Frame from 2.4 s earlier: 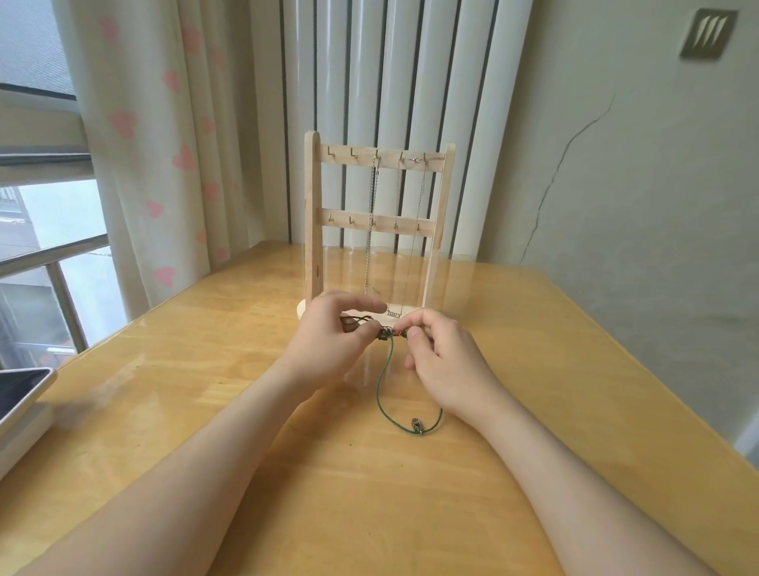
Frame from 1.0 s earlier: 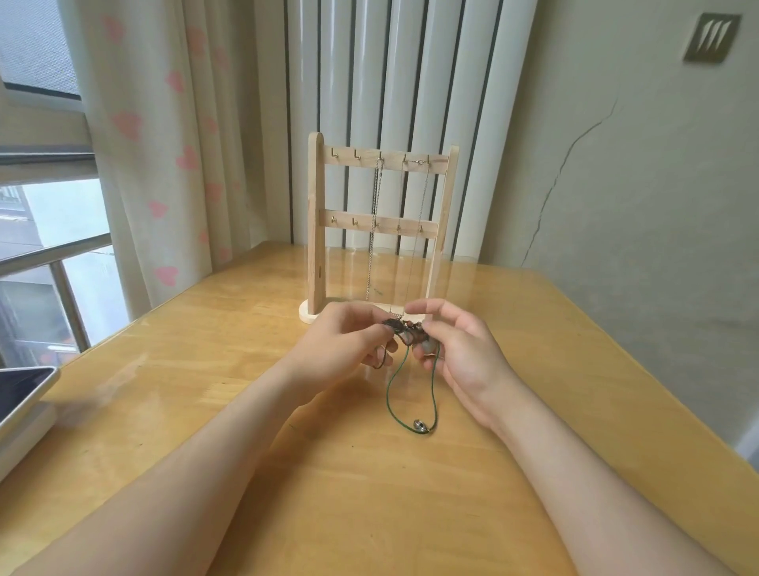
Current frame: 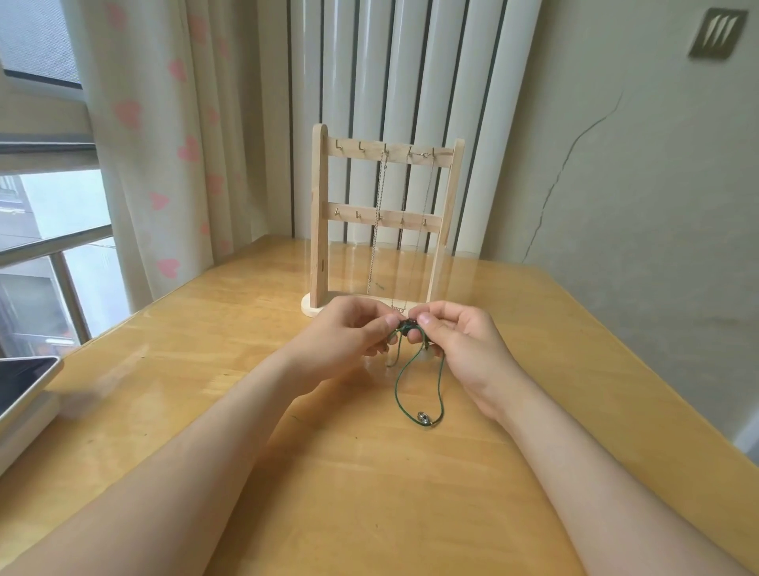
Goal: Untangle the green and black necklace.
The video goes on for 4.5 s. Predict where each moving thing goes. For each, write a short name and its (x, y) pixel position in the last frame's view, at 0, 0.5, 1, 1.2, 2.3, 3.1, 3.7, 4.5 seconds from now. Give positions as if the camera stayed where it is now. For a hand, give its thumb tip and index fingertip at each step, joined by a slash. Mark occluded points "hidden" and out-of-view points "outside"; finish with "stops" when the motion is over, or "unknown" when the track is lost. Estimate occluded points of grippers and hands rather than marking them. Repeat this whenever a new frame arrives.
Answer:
green and black cord necklace tangle: (410, 329) (398, 331) (400, 335) (401, 336) (389, 347) (389, 350) (411, 328) (408, 330)
left hand: (393, 319)/(398, 340) (390, 302)/(390, 343) (405, 351)/(401, 326) (384, 341)/(392, 332) (392, 330)/(397, 341) (389, 336)/(394, 346) (388, 324)/(388, 337) (397, 320)/(402, 322)
right hand: (422, 317)/(409, 319) (401, 337)/(406, 331) (411, 338)/(407, 325) (409, 337)/(407, 322) (404, 340)/(396, 333) (401, 336)/(403, 341) (421, 311)/(428, 312) (415, 323)/(405, 311)

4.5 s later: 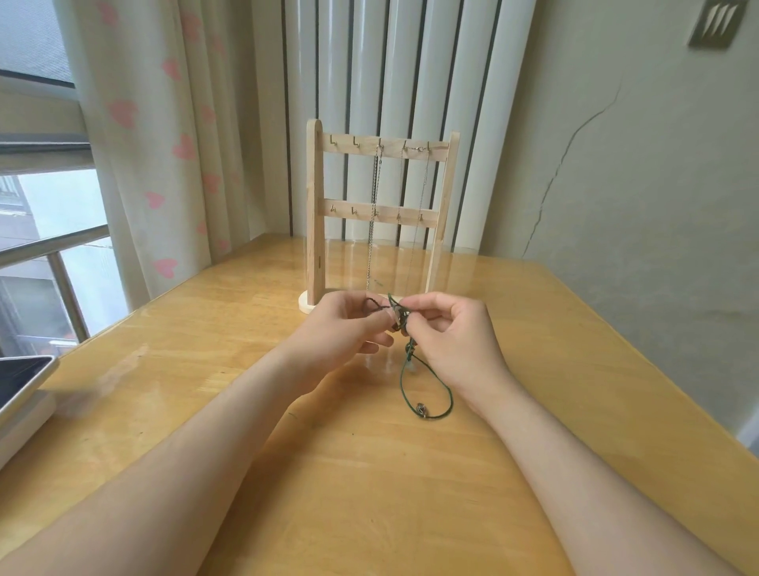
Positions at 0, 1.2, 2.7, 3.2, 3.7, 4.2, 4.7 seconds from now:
green and black cord necklace tangle: (404, 325) (396, 325) (385, 338) (387, 335) (387, 335) (389, 331) (399, 342)
left hand: (393, 316)/(399, 318) (380, 297)/(380, 302) (385, 318)/(386, 316) (384, 314)/(388, 323) (386, 309)/(381, 313) (381, 312)/(379, 310) (400, 327)/(389, 315)
right hand: (411, 318)/(401, 306) (408, 327)/(401, 326) (412, 315)/(398, 322) (405, 331)/(399, 326) (405, 320)/(407, 318) (403, 324)/(398, 328) (405, 325)/(402, 335)

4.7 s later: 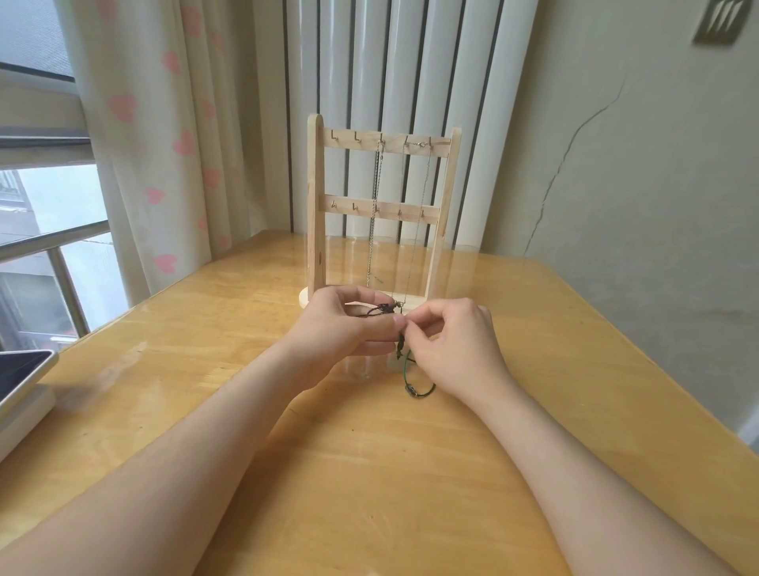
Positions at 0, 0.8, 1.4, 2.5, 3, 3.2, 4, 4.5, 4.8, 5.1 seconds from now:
green and black cord necklace tangle: (400, 338) (393, 323) (400, 326) (368, 323) (383, 325) (391, 324) (395, 328) (389, 334) (400, 334) (400, 331)
left hand: (401, 324)/(389, 311) (382, 309)/(391, 318) (383, 307)/(389, 306) (356, 308)/(367, 313) (375, 306)/(378, 300) (375, 309)/(385, 308) (387, 322)/(387, 329) (379, 313)/(380, 327) (390, 311)/(389, 326) (391, 314)/(389, 325)
right hand: (405, 322)/(403, 332) (406, 307)/(401, 319) (411, 300)/(407, 302) (417, 303)/(409, 322) (386, 328)/(395, 329) (405, 332)/(397, 328) (403, 327)/(404, 336) (397, 336)/(395, 341) (409, 317)/(405, 320) (413, 314)/(396, 304)

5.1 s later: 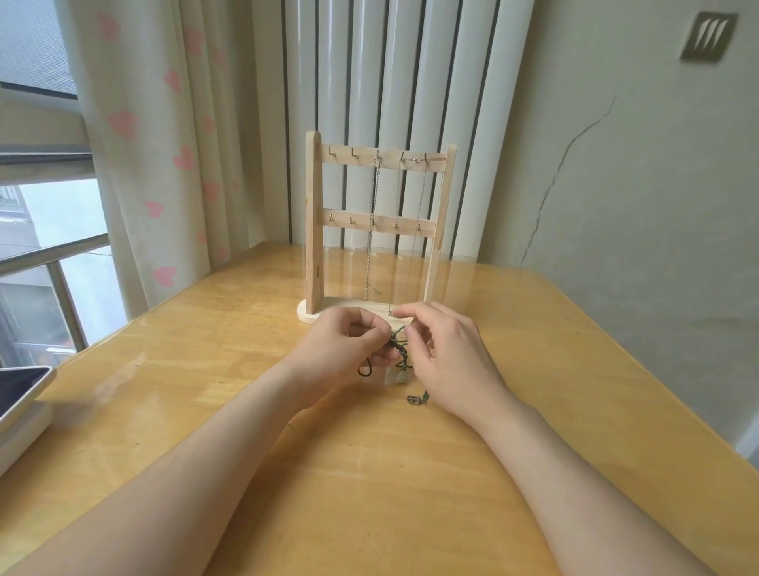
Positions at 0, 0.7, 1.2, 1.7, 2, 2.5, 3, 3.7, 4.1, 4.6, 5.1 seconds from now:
green and black cord necklace tangle: (397, 344) (390, 349) (405, 334) (386, 329) (390, 342) (393, 347) (394, 341) (398, 336) (408, 320) (403, 332) (400, 330)
left hand: (388, 327)/(387, 339) (367, 335)/(373, 334) (382, 332)/(386, 328) (374, 321)/(382, 310) (383, 328)/(387, 314) (391, 329)/(390, 316) (385, 329)/(392, 328) (395, 333)/(401, 342) (393, 325)/(399, 339) (385, 343)/(401, 322) (388, 362)/(390, 332)
right hand: (410, 327)/(393, 318) (400, 336)/(405, 337) (443, 299)/(443, 297) (394, 336)/(394, 335) (399, 325)/(397, 328) (405, 328)/(401, 341) (419, 324)/(411, 335) (424, 306)/(422, 301) (441, 305)/(452, 300) (409, 332)/(396, 318) (410, 321)/(407, 321)

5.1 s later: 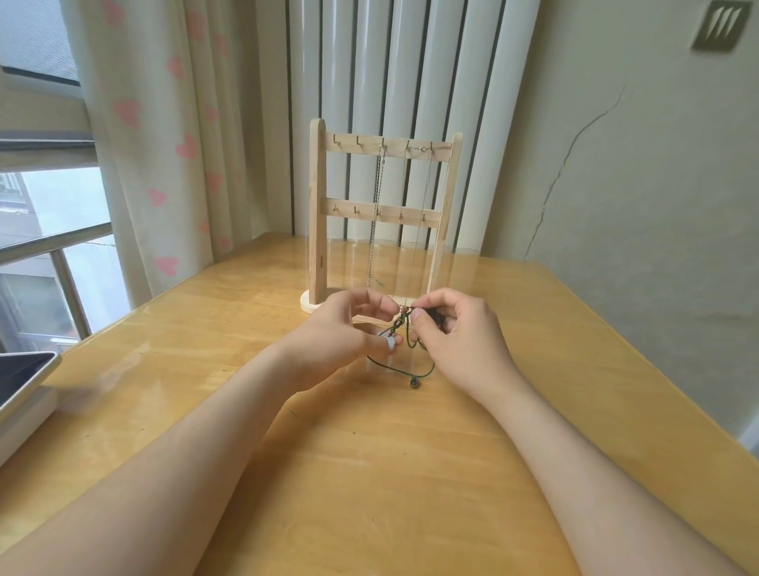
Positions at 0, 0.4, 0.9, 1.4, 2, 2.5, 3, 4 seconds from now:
green and black cord necklace tangle: (404, 319) (411, 316) (411, 327) (413, 335) (368, 339) (400, 346) (401, 353) (396, 318)
left hand: (391, 351)/(393, 322) (388, 331)/(396, 323) (374, 318)/(396, 322) (383, 317)/(382, 331) (339, 302)/(356, 324) (384, 317)/(379, 339) (384, 339)/(382, 343) (367, 312)/(368, 315)
right hand: (414, 310)/(412, 310) (418, 309)/(418, 305) (406, 328)/(399, 318) (418, 308)/(418, 308) (419, 313)/(419, 342) (450, 306)/(455, 286) (421, 330)/(432, 363) (427, 319)/(416, 321)

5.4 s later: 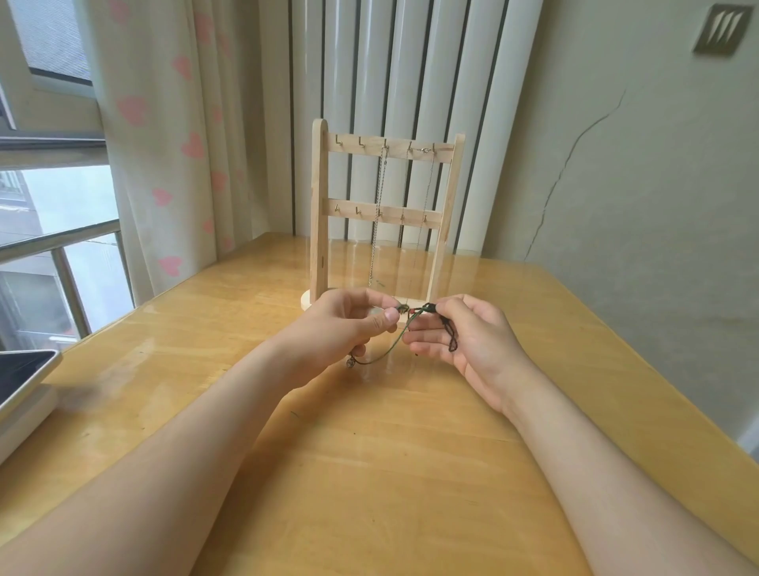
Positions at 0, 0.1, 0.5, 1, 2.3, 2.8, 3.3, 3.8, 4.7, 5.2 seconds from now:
green and black cord necklace tangle: (410, 312) (409, 318) (406, 320) (405, 312) (388, 327) (393, 330) (394, 330) (407, 327) (394, 316) (397, 336)
left hand: (396, 314)/(396, 317) (394, 312)/(401, 322) (400, 328)/(393, 336) (396, 299)/(395, 312) (388, 311)/(391, 333) (392, 314)/(400, 323) (391, 308)/(390, 330) (399, 325)/(399, 336) (383, 317)/(385, 316) (397, 328)/(390, 332)
right hand: (438, 308)/(427, 312) (432, 313)/(424, 314) (432, 305)/(419, 309) (427, 315)/(418, 306) (418, 320)/(414, 326) (414, 320)/(417, 325) (416, 315)/(420, 317) (429, 304)/(428, 309) (402, 317)/(402, 327) (402, 319)/(401, 324)

